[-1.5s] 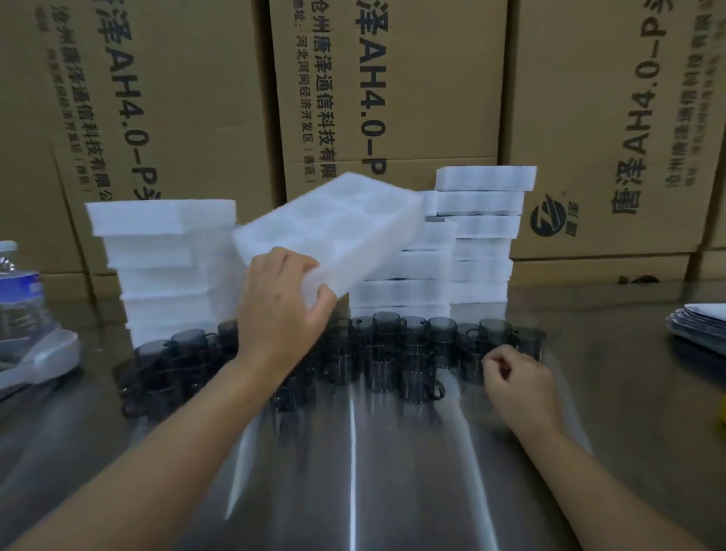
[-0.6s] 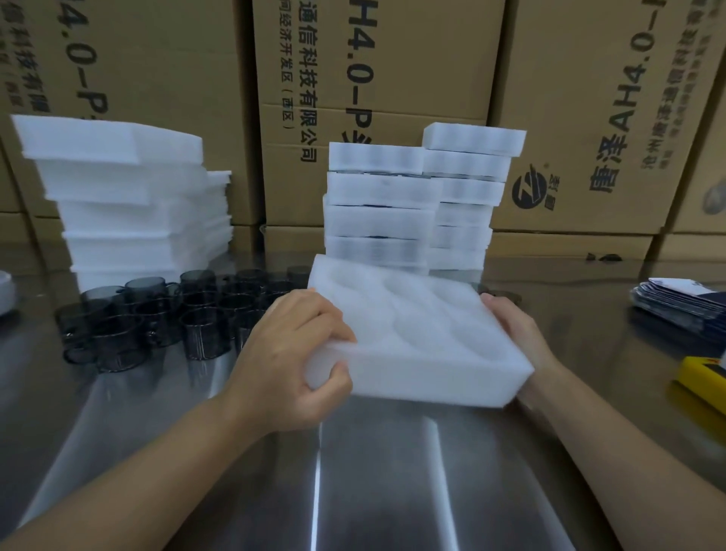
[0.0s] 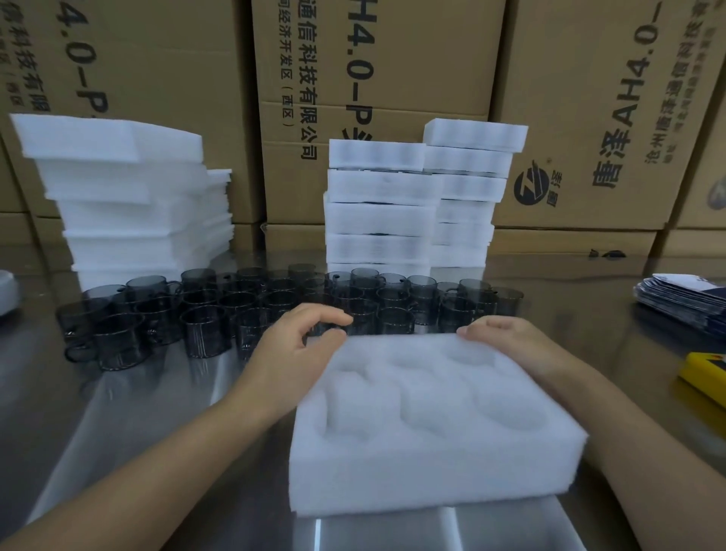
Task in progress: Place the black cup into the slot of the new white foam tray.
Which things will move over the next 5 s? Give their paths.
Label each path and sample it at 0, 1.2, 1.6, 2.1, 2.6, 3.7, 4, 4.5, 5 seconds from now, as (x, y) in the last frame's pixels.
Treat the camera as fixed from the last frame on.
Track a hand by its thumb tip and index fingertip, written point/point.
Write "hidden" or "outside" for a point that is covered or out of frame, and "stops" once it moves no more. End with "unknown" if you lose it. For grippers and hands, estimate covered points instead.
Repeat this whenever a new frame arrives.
smoky black glass cup: hidden (410, 300) (397, 283) (395, 280) (390, 270) (393, 278) (389, 278) (367, 301) (349, 326)
left hand: (344, 329)/(359, 325) (333, 327)/(351, 321) (328, 340)/(355, 319) (370, 268)/(376, 265) (372, 263)/(394, 277) (381, 254)/(396, 272) (375, 249)/(393, 273) (363, 261)/(374, 297) (345, 290)/(360, 316)
right hand: (454, 334)/(461, 345) (385, 315)/(395, 325) (396, 271)/(406, 289) (395, 268)/(405, 285) (395, 264)/(405, 275) (386, 260)/(392, 254) (394, 251)/(392, 258) (381, 272)/(378, 287) (365, 312)/(356, 301)

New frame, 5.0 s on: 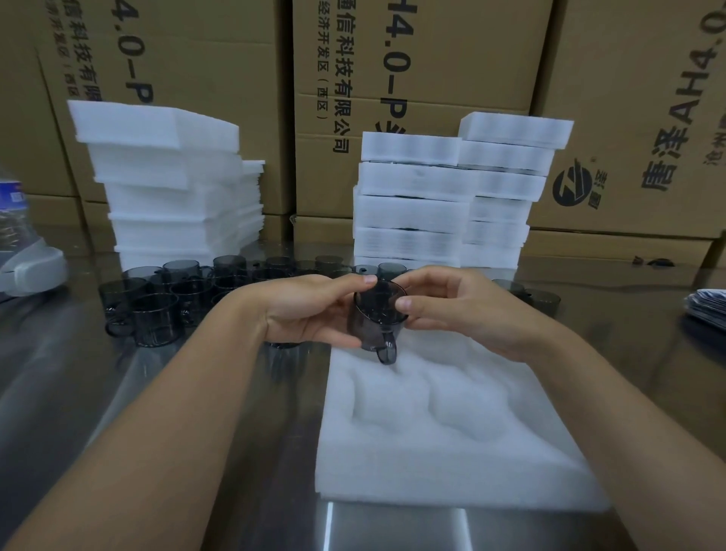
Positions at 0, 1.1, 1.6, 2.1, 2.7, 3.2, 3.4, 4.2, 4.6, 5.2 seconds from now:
smoky black glass cup: (378, 317) (371, 331) (367, 335) (371, 334) (373, 345) (376, 349) (376, 349) (385, 350) stops
smoky black glass cup: (284, 335) (284, 335) (284, 335) (284, 335) hidden hidden hidden (285, 325) (303, 282) (429, 277)
left hand: (376, 281)/(389, 308) (375, 312)/(369, 331) (369, 320)/(368, 329) (372, 305)/(372, 330) (373, 328)/(372, 345) (371, 359)/(371, 357) (373, 359)/(371, 357) (293, 326)/(289, 314) (312, 270)/(315, 272) (423, 300)/(421, 291)
right hand: (397, 304)/(387, 293) (389, 312)/(377, 301) (385, 314)/(368, 297) (390, 309)/(375, 300) (382, 323)/(370, 322) (381, 337)/(384, 338) (380, 335)/(385, 338) (436, 261)/(428, 295) (444, 262)/(436, 296) (437, 244)/(418, 279)

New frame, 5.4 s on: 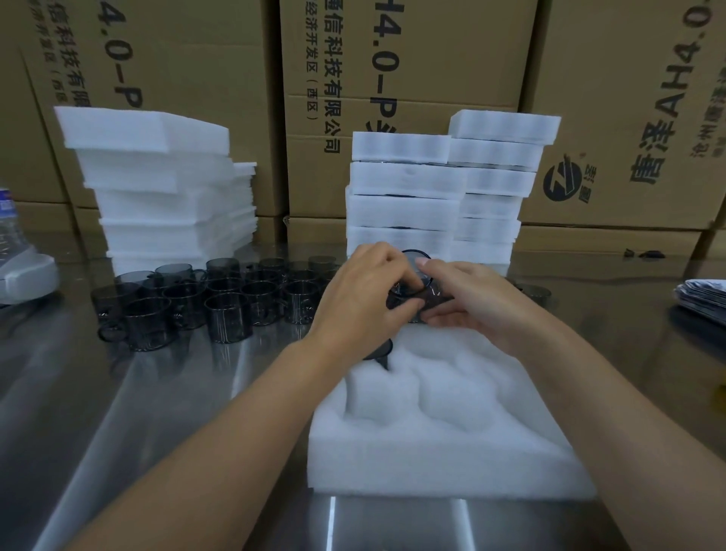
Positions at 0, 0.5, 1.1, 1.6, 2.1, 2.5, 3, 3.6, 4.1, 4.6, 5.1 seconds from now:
smoky black glass cup: (413, 279) (420, 280) (432, 287) (424, 289) (426, 308) (431, 323) (432, 326) (433, 322) (431, 324) (431, 330) (431, 333)
left hand: (417, 300)/(413, 280) (423, 309)/(411, 251) (432, 316)/(407, 274) (430, 317)/(424, 257) (443, 318)/(424, 284) (445, 335)/(435, 288) (434, 336)/(431, 295) (432, 323)/(423, 297) (429, 338)/(417, 302) (428, 290)/(406, 320) (437, 293)/(418, 331)
right hand: (412, 257)/(407, 277) (425, 263)/(420, 272) (426, 263)/(415, 278) (422, 261)/(411, 270) (417, 258)/(408, 280) (419, 264)/(417, 292) (426, 262)/(426, 294) (433, 248)/(426, 277) (422, 253)/(415, 282) (416, 276)/(424, 298) (429, 286)/(432, 319)

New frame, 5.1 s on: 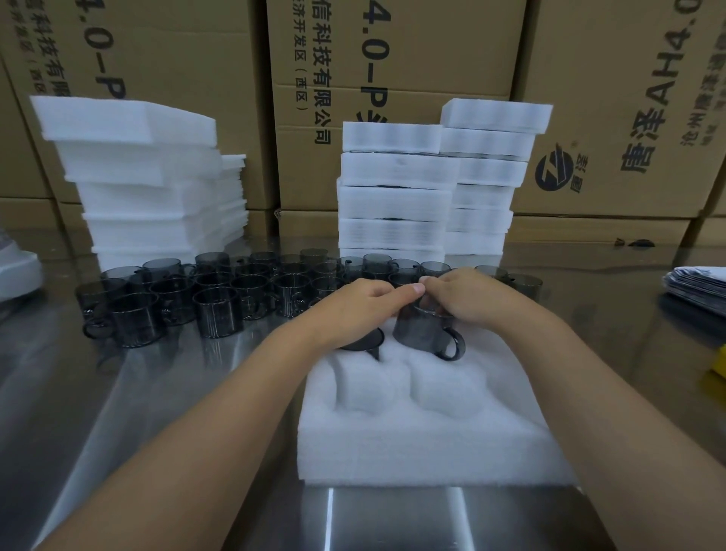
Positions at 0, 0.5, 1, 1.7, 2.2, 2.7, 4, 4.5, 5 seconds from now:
left hand: (427, 283)/(409, 322) (411, 301)/(412, 316) (416, 303)/(416, 321) (390, 306)/(410, 319) (408, 350)/(414, 312) (404, 344)/(418, 323) (417, 330)/(418, 313) (419, 344)/(425, 319) (424, 331)/(418, 316)
right hand: (420, 277)/(424, 310) (396, 275)/(404, 311) (400, 280)/(417, 316) (395, 324)/(391, 310) (404, 324)/(392, 301) (401, 353)/(393, 316) (417, 309)/(434, 335) (416, 333)/(428, 333) (418, 311)/(432, 341)

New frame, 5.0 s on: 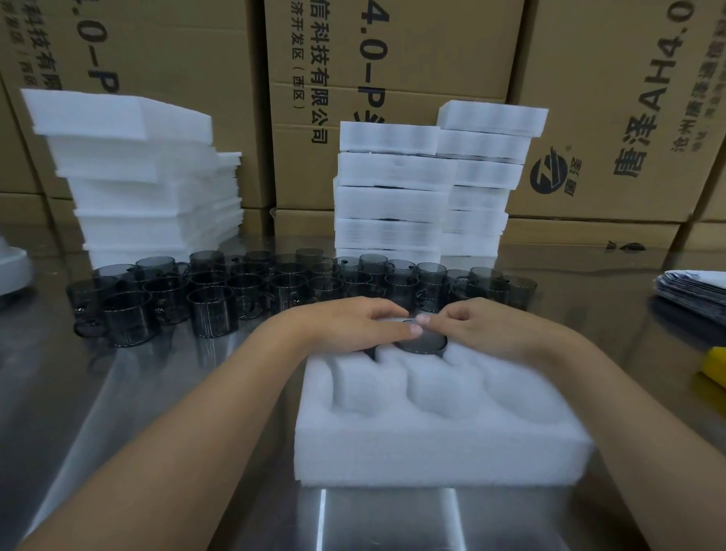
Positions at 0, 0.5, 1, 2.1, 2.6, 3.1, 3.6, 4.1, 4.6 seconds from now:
white foam tray with six slots: (433, 398) (433, 398) (433, 398) (433, 398) (433, 398) (426, 408) stops
smoky black glass cup: (420, 339) (419, 338) (424, 339) (424, 339) (424, 339) (412, 344) (407, 343) stops
smoky black glass cup: (518, 293) (518, 293) hidden (517, 300) (528, 306) (535, 313) (477, 252) (422, 276) (422, 281)
left hand: (421, 332)/(415, 318) (413, 319)/(404, 334) (444, 349)/(434, 311) (489, 376)/(450, 311) (479, 367)/(451, 322) (458, 362)/(441, 319) (441, 293)/(446, 292) (393, 248)/(411, 271) (385, 244)/(410, 264)
right hand: (415, 312)/(428, 342) (415, 309)/(439, 344) (459, 266)/(463, 291) (516, 309)/(527, 288) (531, 310)/(543, 302) (533, 312)/(550, 307) (483, 248)/(495, 249) (414, 286)/(437, 253) (412, 301)/(434, 251)

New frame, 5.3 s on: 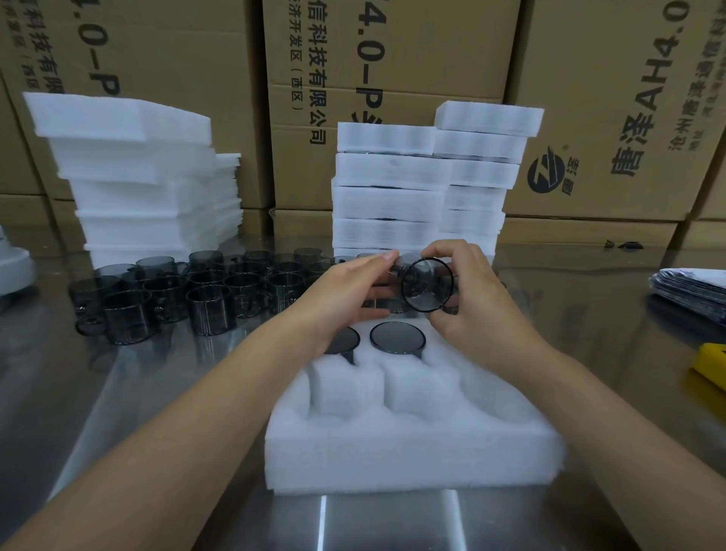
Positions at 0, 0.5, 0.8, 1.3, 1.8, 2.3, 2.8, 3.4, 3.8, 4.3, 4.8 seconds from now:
smoky black glass cup: (425, 284) (417, 285) (416, 274) (428, 264) (429, 268) (465, 278) (466, 294) (470, 315) (463, 322) (462, 326) (461, 335)
left hand: (393, 251)/(409, 260) (379, 269)/(398, 262) (379, 267)/(407, 266) (404, 275)/(417, 265) (409, 286)/(413, 265) (394, 245)/(417, 269) (392, 247)/(418, 275) (416, 290)/(440, 278) (413, 309)/(452, 306) (410, 312)/(454, 315) (409, 322)/(451, 333)
right hand: (429, 308)/(421, 255) (438, 304)/(412, 246) (433, 296)/(428, 234) (434, 290)/(432, 232) (426, 295)/(426, 234) (438, 275)/(450, 234) (459, 299)/(453, 262) (453, 317)/(448, 273) (443, 335)/(431, 300) (454, 280)/(454, 306) (447, 308)/(470, 334)

